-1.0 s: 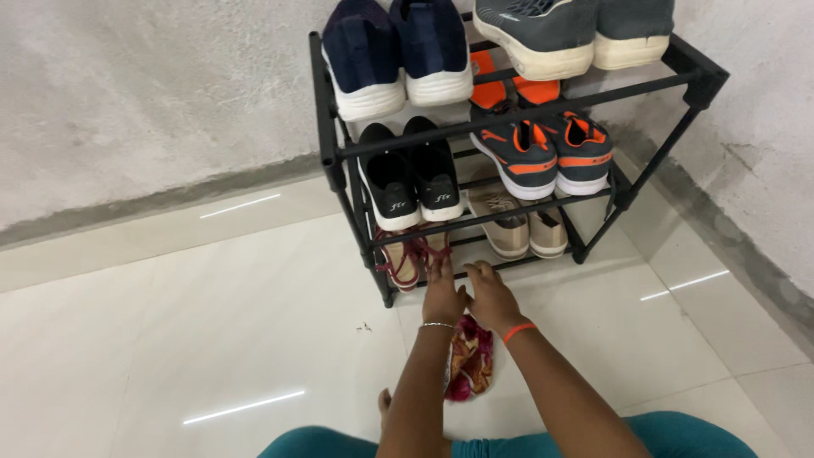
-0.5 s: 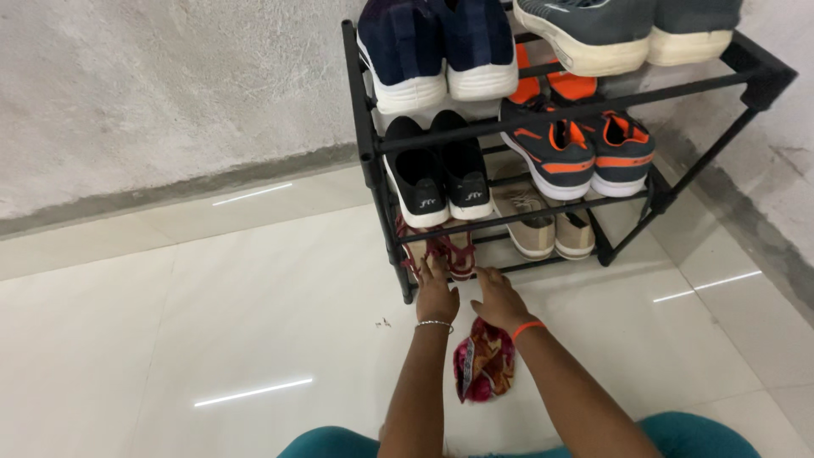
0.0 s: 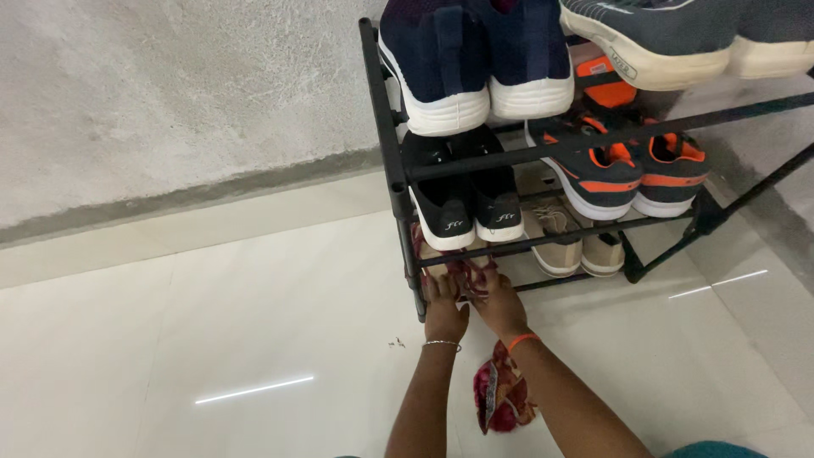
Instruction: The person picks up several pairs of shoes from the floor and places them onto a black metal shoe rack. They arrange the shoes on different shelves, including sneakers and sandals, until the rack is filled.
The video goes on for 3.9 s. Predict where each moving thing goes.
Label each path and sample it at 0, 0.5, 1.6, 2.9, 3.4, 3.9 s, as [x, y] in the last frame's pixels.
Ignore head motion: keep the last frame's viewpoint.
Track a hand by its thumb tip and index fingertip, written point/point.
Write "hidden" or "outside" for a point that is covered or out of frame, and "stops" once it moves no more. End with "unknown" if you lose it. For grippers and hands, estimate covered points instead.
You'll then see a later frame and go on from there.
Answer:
red strappy sandal: [432, 261] [433, 260] [443, 283] stops
left hand: [468, 307]/[441, 273] [464, 297]/[457, 275] [506, 252]/[515, 287] [501, 238]/[511, 296] stops
right hand: [469, 296]/[484, 270] [476, 287]/[490, 265] [555, 247]/[542, 299] [536, 233]/[537, 282] [536, 233]/[535, 281] [537, 236]/[531, 286]

